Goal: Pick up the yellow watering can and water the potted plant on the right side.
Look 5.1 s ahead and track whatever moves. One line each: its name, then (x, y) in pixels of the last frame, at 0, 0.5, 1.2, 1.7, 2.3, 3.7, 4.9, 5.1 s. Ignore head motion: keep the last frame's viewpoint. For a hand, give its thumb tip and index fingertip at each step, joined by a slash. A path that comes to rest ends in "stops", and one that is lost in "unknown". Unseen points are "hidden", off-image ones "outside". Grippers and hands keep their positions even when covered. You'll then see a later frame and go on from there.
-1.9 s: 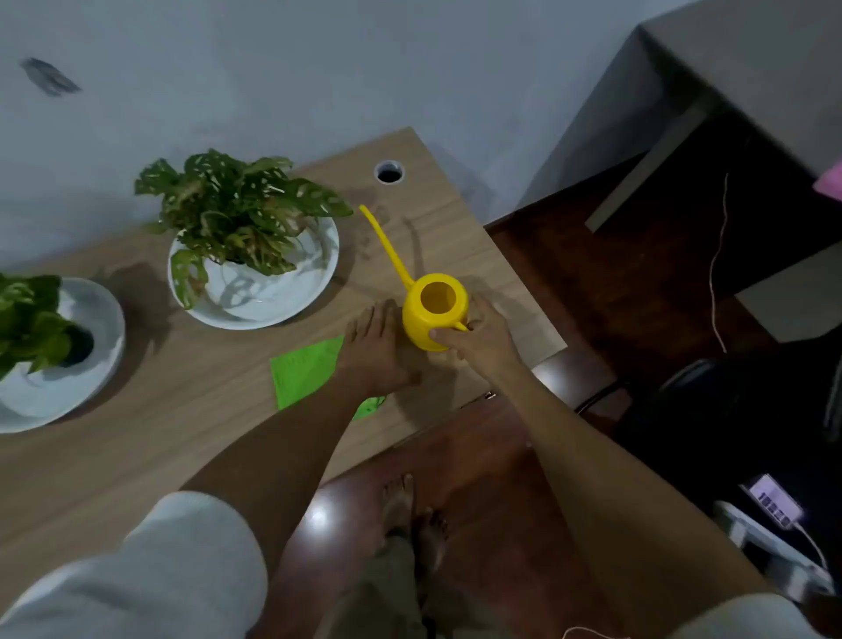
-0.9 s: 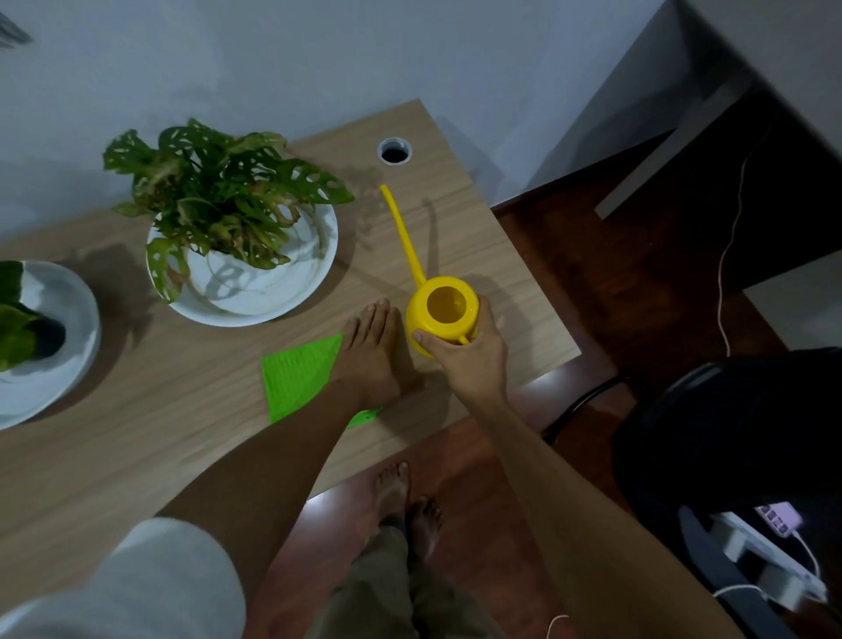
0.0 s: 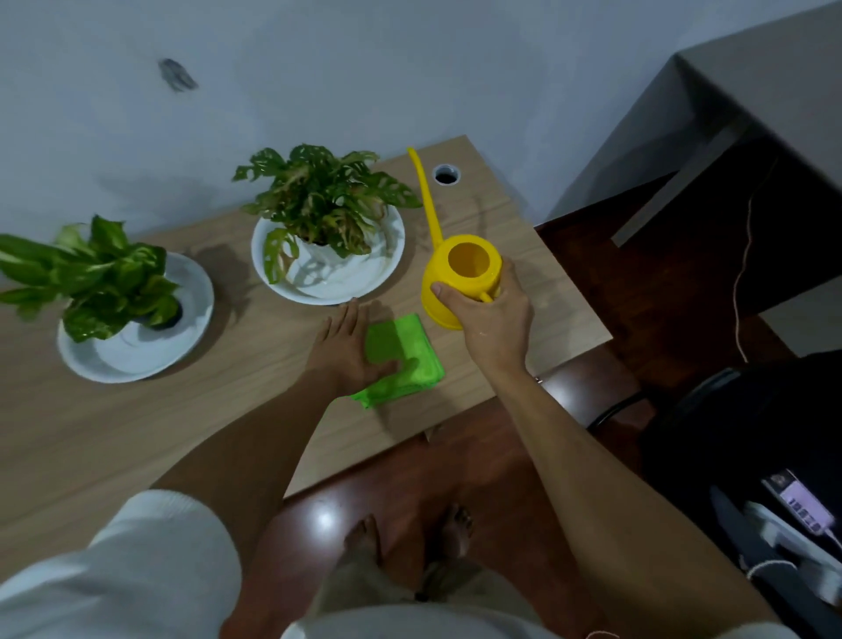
yellow watering can: (459, 279) (354, 296) (303, 307) (302, 310) (323, 301) (328, 298) (313, 304) (325, 302)
left hand: (401, 362)/(363, 301) (321, 389)/(296, 324) (317, 402)/(288, 347) stops
right hand: (435, 283)/(477, 264) (321, 294)/(377, 275) (262, 290)/(332, 282) (256, 290)/(329, 281) (274, 275)/(352, 272) (280, 279)/(355, 269) (259, 289)/(345, 278) (275, 282)/(353, 267)

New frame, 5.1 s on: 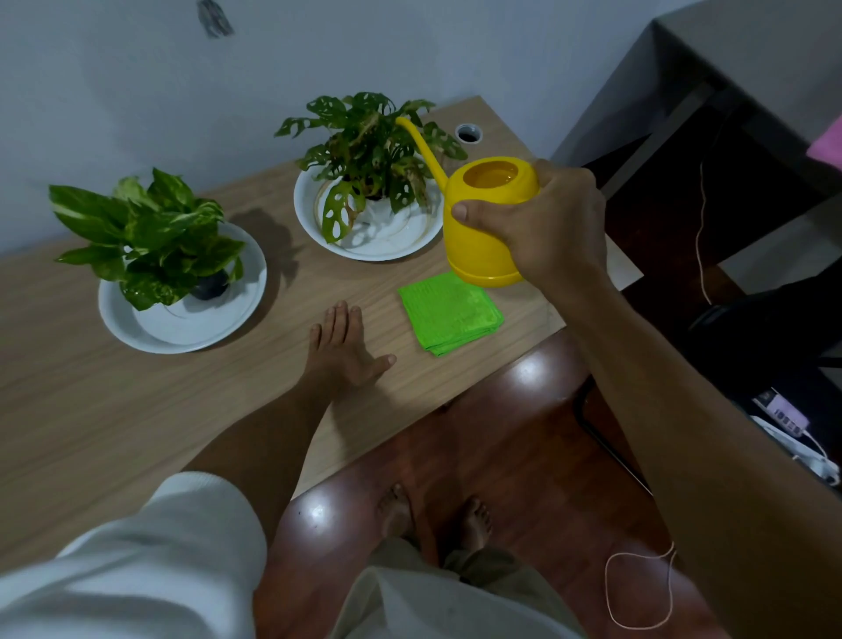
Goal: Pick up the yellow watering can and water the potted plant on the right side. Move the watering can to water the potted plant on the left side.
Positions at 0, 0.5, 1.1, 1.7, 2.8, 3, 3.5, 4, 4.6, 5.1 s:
yellow watering can: (484, 219) (457, 195) (466, 220) (483, 217) (480, 213) (469, 200) (447, 219) (360, 251) (228, 321) (202, 322)
left hand: (394, 354)/(352, 307) (394, 354)/(353, 306) (393, 354)/(352, 306) (394, 356)/(352, 306) (395, 355)/(353, 306) (395, 355)/(352, 305) (374, 369)/(332, 317) (318, 409)/(255, 369) (267, 439)/(206, 405) (265, 439)/(204, 406)
right hand: (451, 196)/(500, 187) (423, 172)/(473, 149) (436, 203)/(487, 201) (449, 194)/(506, 192) (447, 190)/(501, 184) (437, 176)/(491, 170) (419, 199)/(459, 192) (328, 237)/(371, 210) (154, 325)/(235, 270) (138, 317)/(187, 269)

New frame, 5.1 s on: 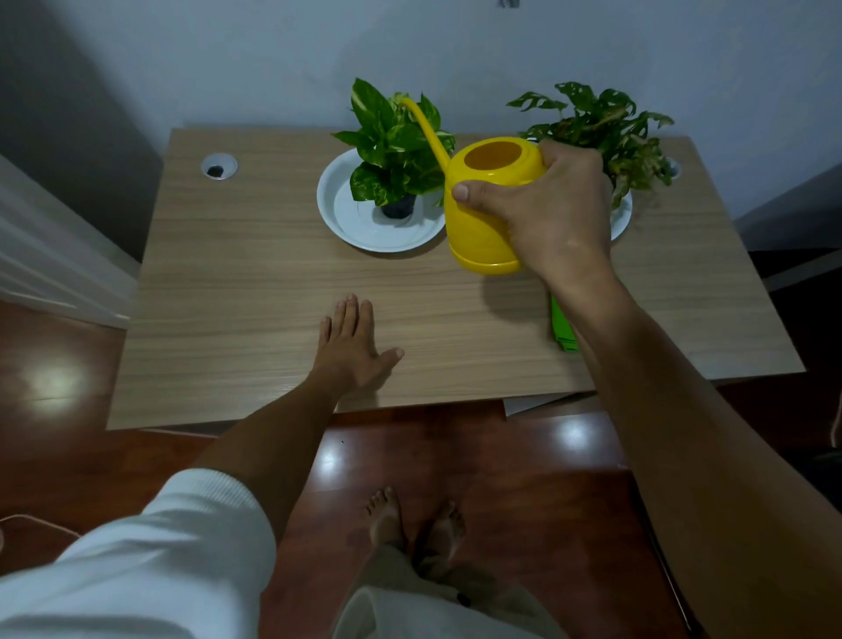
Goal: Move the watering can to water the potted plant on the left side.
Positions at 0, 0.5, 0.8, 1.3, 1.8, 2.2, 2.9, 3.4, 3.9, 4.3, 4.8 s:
yellow watering can: (488, 203) (510, 205) (499, 203) (495, 191) (499, 182) (476, 187) (502, 210) (532, 199) (507, 194) (490, 212) (522, 234)
right hand: (454, 178)/(499, 158) (471, 179)/(523, 167) (461, 185)/(514, 169) (451, 168)/(508, 154) (456, 156)/(515, 148) (437, 164)/(492, 155) (458, 187)/(510, 178) (493, 175)/(542, 161) (472, 176)/(525, 170) (455, 194)/(495, 172) (487, 210)/(530, 198)

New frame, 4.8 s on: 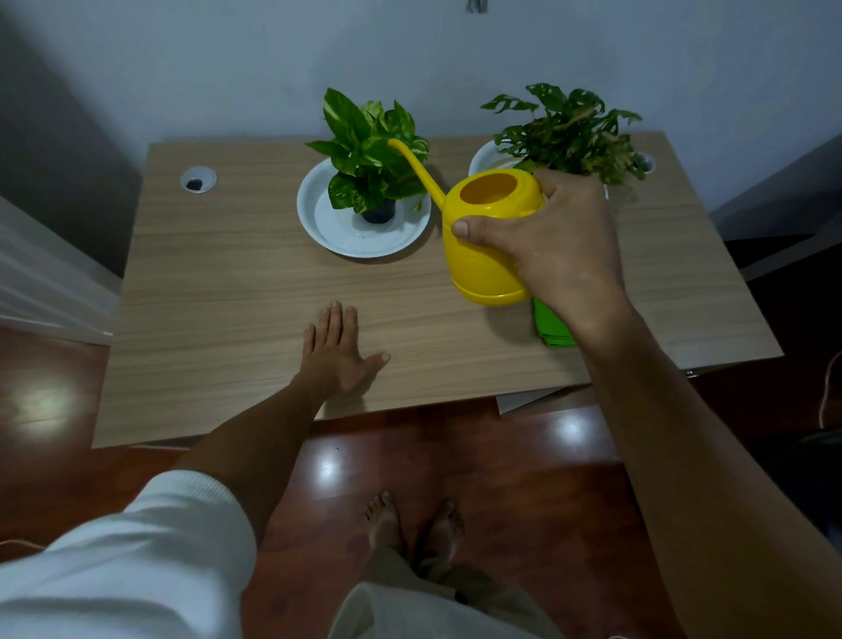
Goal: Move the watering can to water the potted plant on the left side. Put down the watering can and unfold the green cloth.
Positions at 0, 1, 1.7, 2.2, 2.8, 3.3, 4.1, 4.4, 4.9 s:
yellow watering can: (489, 235) (469, 193) (436, 206) (464, 216) (509, 238) (620, 250) (746, 290) (727, 295) (701, 297)
left hand: (387, 350)/(347, 306) (388, 351)/(348, 306) (386, 351)/(348, 306) (386, 353)/(347, 307) (427, 354)/(382, 298) (538, 341)/(482, 291) (663, 340)/(630, 280) (683, 336)/(640, 283) (680, 334)/(638, 283)
right hand: (452, 214)/(497, 200) (429, 172)/(481, 160) (394, 186)/(442, 163) (421, 196)/(469, 177) (500, 224)/(531, 203) (638, 259)/(659, 226) (767, 294)/(789, 269) (742, 299)/(767, 277) (711, 302)/(741, 285)

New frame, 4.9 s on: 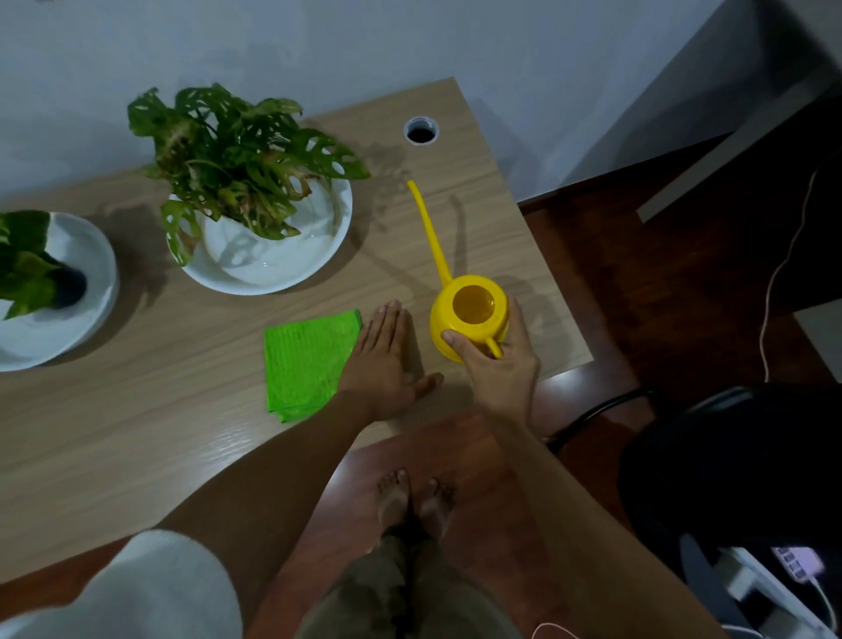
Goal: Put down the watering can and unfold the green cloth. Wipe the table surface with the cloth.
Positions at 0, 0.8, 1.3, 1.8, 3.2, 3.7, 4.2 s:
green cloth: (311, 362) (337, 359) (335, 364) (301, 370) (263, 316) (217, 298) (362, 310)
left hand: (440, 372)/(400, 308) (313, 345)/(307, 337) (277, 349)/(278, 321) (230, 379)/(217, 373) (151, 395)/(118, 358) (152, 395)/(118, 359) (247, 368)/(211, 323)
right hand: (447, 337)/(497, 299) (388, 335)/(400, 306) (351, 326)/(354, 314) (311, 329)/(305, 319) (186, 352)/(209, 310) (149, 332)/(165, 293) (300, 330)/(322, 294)

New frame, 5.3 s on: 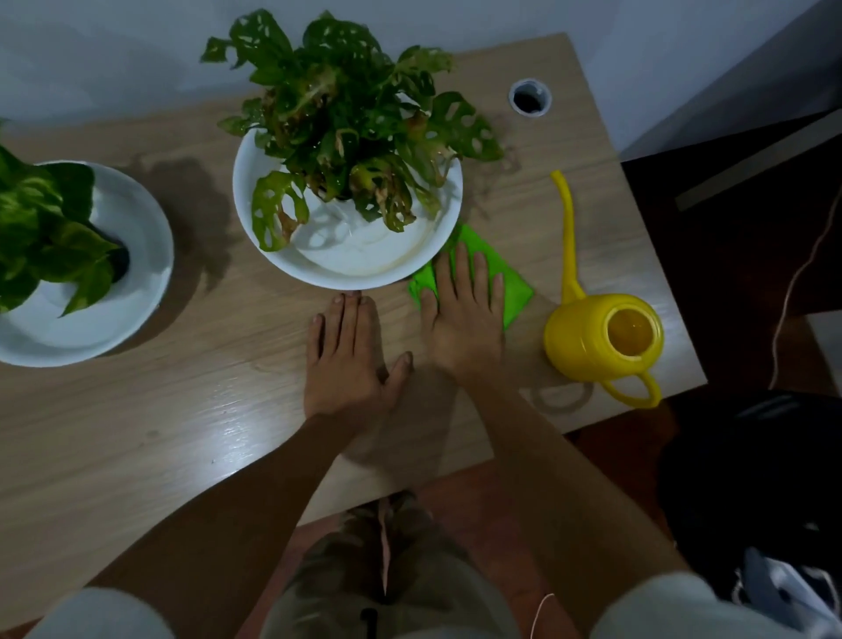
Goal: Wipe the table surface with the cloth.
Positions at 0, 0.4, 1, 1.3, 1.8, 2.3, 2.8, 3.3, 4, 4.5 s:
green cloth: (471, 277) (505, 220) (312, 330) (243, 268) (208, 166) (220, 240) (205, 203) (215, 319) outside (110, 394)
left hand: (400, 352)/(357, 299) (404, 354)/(364, 302) (240, 397)/(189, 351) (208, 396)/(160, 349) (211, 391)/(161, 346) (208, 390)/(159, 347) (210, 390)/(160, 345) (133, 432)/(78, 395) outside outside
right hand: (432, 292)/(451, 259) (462, 230)/(482, 198) (274, 363)/(285, 313) (212, 298)/(226, 255) (181, 215)/(189, 162) (189, 283)/(190, 243) (182, 249)/(178, 206) (177, 354)/(191, 309) outside (85, 435)/(89, 385)

